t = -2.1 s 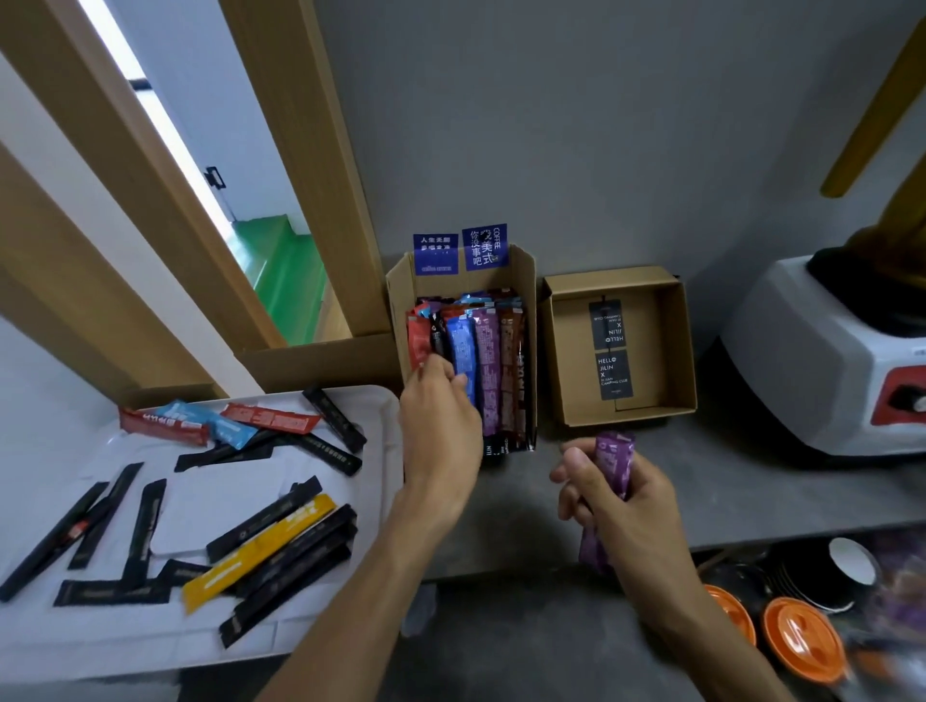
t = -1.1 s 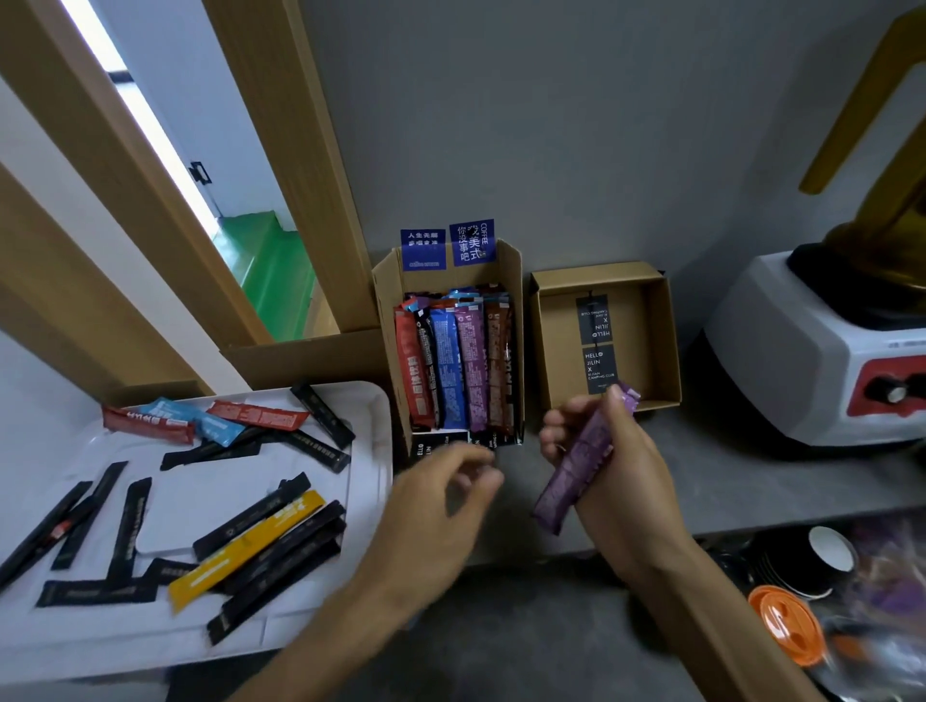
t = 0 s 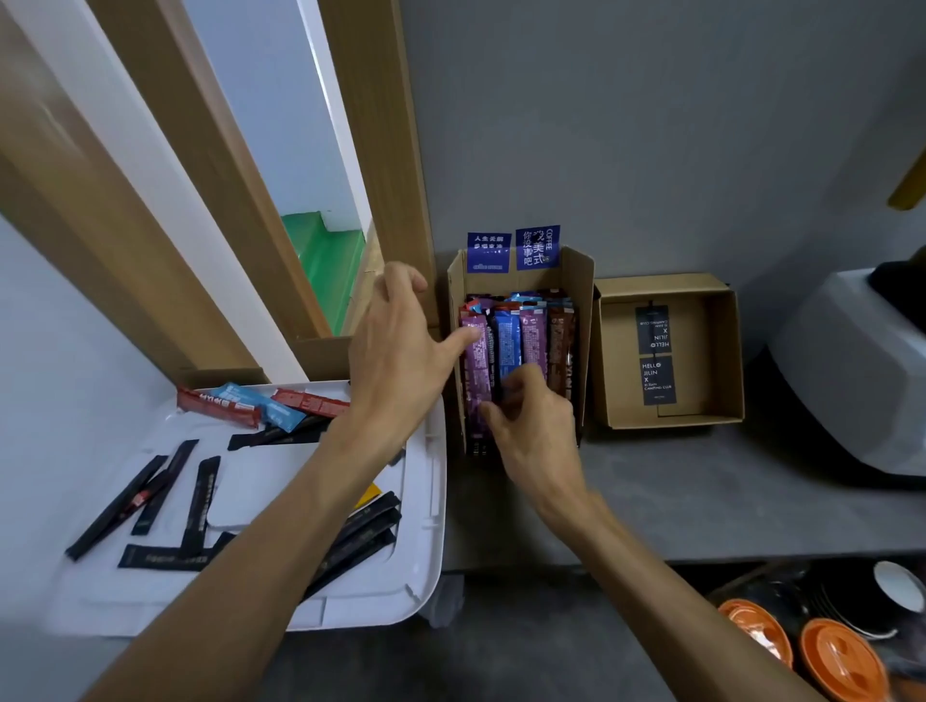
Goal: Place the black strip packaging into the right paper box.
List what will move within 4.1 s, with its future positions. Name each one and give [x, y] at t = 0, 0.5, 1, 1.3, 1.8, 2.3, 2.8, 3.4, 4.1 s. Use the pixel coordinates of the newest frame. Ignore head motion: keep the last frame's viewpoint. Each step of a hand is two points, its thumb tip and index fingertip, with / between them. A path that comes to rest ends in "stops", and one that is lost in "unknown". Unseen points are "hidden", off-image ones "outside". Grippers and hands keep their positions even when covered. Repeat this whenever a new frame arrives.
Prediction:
red stick packet: [311, 402] [311, 402] [298, 403] [296, 397] [274, 539] [272, 486] [367, 445] [489, 358] [468, 366]
red stick packet: [218, 407] [218, 407] [234, 414] [241, 417] [193, 398] [106, 465] [311, 491] [363, 488] [348, 472]
light blue stick packet: [260, 405] [260, 405] [260, 405] [271, 409] [203, 381] [58, 421] [317, 424] [346, 427] [339, 415]
yellow stick packet: [368, 495] [368, 495] [368, 495] [368, 495] [128, 555] [141, 509] [248, 476] [421, 442] [377, 424]
left hand: [481, 326]/[424, 287] [487, 330]/[434, 298] [191, 423]/[233, 374] [225, 416]/[262, 384] [190, 410]/[191, 401] [106, 447]/[110, 416] [352, 436]/[364, 435] [382, 426]/[378, 445] [369, 411]/[367, 425]
right hand: [487, 403]/[498, 385] [482, 402]/[491, 403] [334, 403]/[329, 405] [324, 402]/[318, 398] [311, 523]/[294, 515] [302, 492]/[304, 482] [383, 459]/[371, 457] [486, 377]/[491, 375] [474, 391]/[483, 383]

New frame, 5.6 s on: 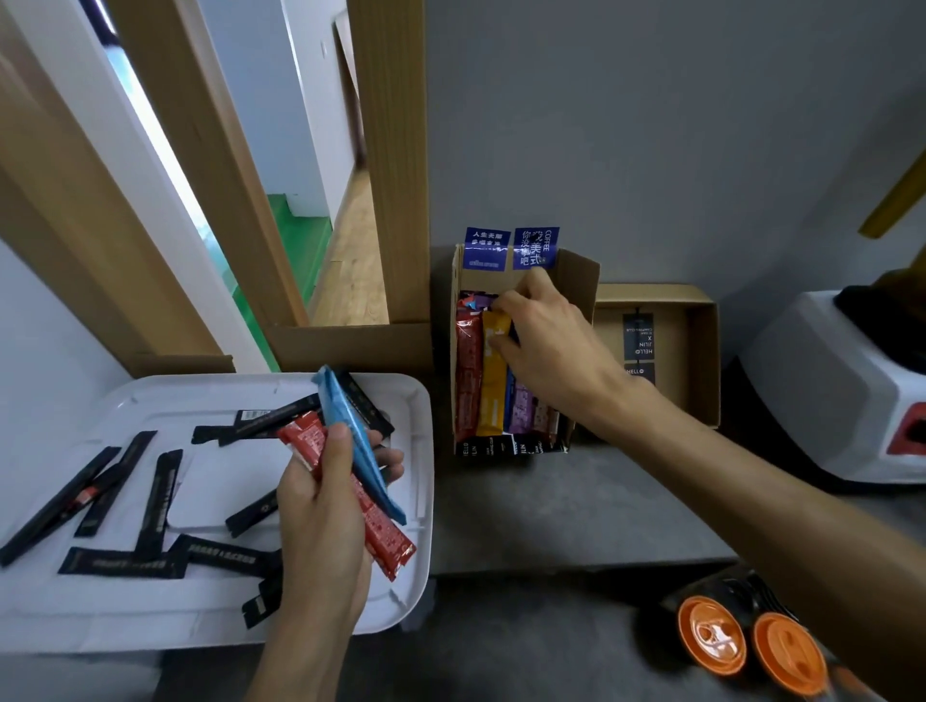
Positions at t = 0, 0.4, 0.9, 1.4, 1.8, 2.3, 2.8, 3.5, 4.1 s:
red stick packet: [347, 494] [413, 447] [454, 459] [382, 503] [400, 469] [472, 428] [517, 379] [496, 378] [499, 375]
light blue stick packet: [357, 444] [455, 449] [519, 414] [526, 378] [519, 378] [525, 384] stops
left hand: [331, 423]/[355, 420] [441, 432]/[455, 441] [473, 450]/[489, 463] [375, 453]/[393, 449] [399, 438]/[408, 444] [470, 405]/[467, 389] [410, 449]/[416, 457] [391, 467]/[401, 473] [340, 504]/[345, 505]
right hand: [490, 334]/[492, 301] [469, 397]/[460, 376] [542, 371]/[537, 368] [529, 339]/[521, 325] [519, 356]/[514, 300] [485, 492]/[484, 475] [515, 338]/[510, 334] [492, 373]/[503, 302] [501, 369]/[518, 296]

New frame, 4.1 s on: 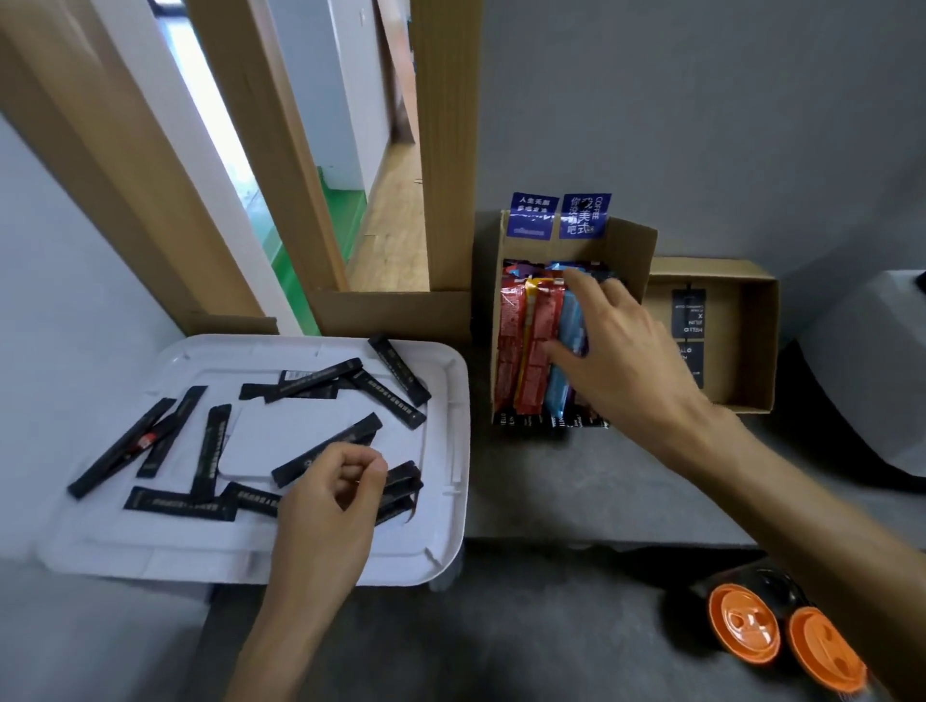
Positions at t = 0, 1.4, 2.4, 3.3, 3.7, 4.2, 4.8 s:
bunch of black stick packets: [398, 491] [346, 446] [462, 434] [897, 475] [907, 500] [885, 457] [900, 456]
pair of black stick packets: [395, 384] [361, 369] [507, 421] hidden hidden hidden hidden
black stick packet: hidden hidden hidden [734, 336] [743, 349] stops
left hand: [380, 464]/[385, 465] [352, 452]/[326, 432] [449, 442]/[456, 455] [720, 350]/[725, 348] [741, 378]/[737, 324] [789, 400]/[789, 406] [734, 360]/[734, 363]
right hand: [544, 339]/[565, 263] [382, 395]/[389, 383] [463, 414]/[470, 434] [885, 428]/[857, 440] [897, 449]/[873, 467] [873, 416]/[847, 437] [863, 431]/[853, 415]

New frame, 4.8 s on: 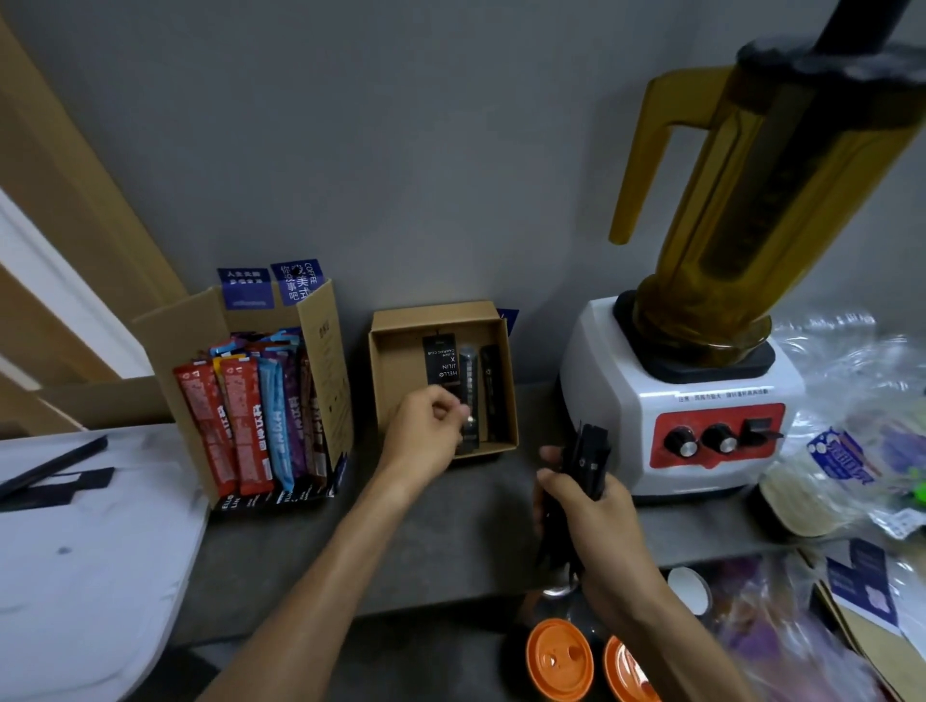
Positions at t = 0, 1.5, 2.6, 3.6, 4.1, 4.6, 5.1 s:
bunch of black stick packets: [576, 489] [573, 494] [529, 484] [537, 484] stops
black stick packet: hidden hidden hidden [444, 392] [443, 365] stops
left hand: [466, 404]/[467, 407] [453, 384]/[451, 381] [503, 500]/[504, 504] [428, 416]/[439, 419] [479, 408]/[480, 363] [464, 410]/[465, 358] [462, 411]/[452, 356]
right hand: [541, 469]/[538, 452] [550, 460]/[538, 471] [506, 464]/[497, 470] [515, 452]/[506, 453] stops

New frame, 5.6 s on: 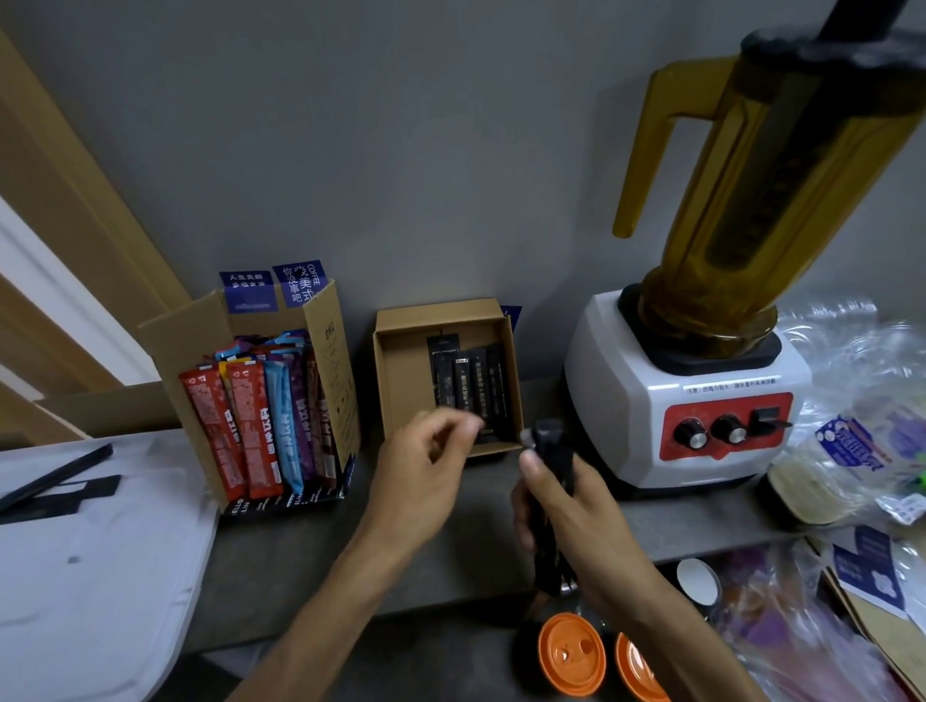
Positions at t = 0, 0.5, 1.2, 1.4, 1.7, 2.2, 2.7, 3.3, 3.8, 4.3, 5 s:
bunch of black stick packets: [550, 499] [513, 511] [550, 529] [547, 527] [535, 525] [520, 568] [536, 569] [544, 557] [466, 532] [468, 514] [397, 398]
black stick packet: hidden [447, 438] [430, 390] [434, 390] [426, 398] stops
black stick packet: hidden hidden hidden hidden hidden hidden hidden hidden hidden [367, 489] [304, 556]
left hand: [471, 419]/[482, 412] [409, 393]/[415, 403] [417, 375]/[428, 349] [424, 406]/[430, 348] [480, 439]/[489, 429] [396, 349]/[405, 343] [391, 354]/[405, 351] [416, 358]/[416, 353] [450, 495]/[451, 507] [323, 456]/[330, 464] [268, 528]/[276, 541]
right hand: [521, 456]/[511, 474] [478, 499]/[479, 510] [513, 502]/[514, 522] [509, 496]/[514, 519] [493, 498]/[497, 523] [468, 535]/[468, 561] [484, 541]/[487, 562] [490, 518]/[499, 546] [425, 541]/[421, 530] [457, 480]/[442, 512] [400, 385]/[398, 358]

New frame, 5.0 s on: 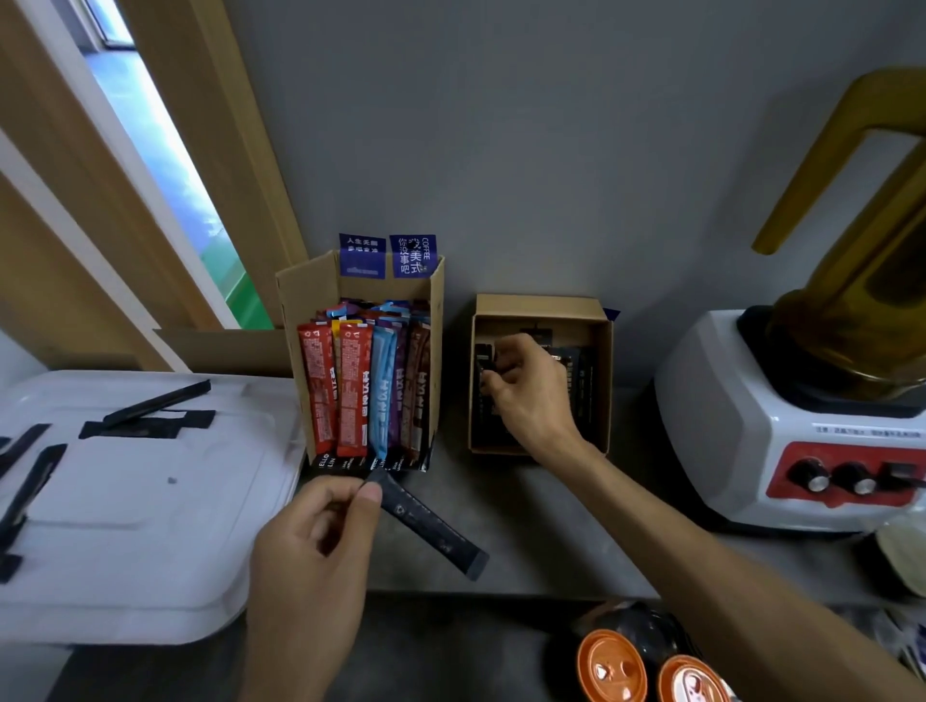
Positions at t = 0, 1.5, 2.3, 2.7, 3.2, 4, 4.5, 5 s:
black stick packet: [427, 522] [518, 378] [519, 361] [474, 405] hidden hidden hidden hidden
bunch of black stick packets: [26, 492] [26, 492] [26, 492] [26, 492] [14, 504] [46, 444] [92, 433] [60, 432]
small bunch of black stick packets: [149, 415] [149, 415] [149, 415] [149, 415] [119, 419] [116, 426] [115, 391] [42, 416]
left hand: [376, 488]/[385, 502] [443, 457]/[448, 449] [394, 523]/[404, 533] [112, 528]/[122, 531] outside outside outside outside/[19, 414]
right hand: [491, 371]/[493, 345] [513, 395]/[507, 408] [495, 395]/[493, 389] [223, 477]/[225, 475] [143, 421]/[149, 404] [151, 419]/[144, 420] [123, 409]/[136, 409] [25, 429]/[34, 423]

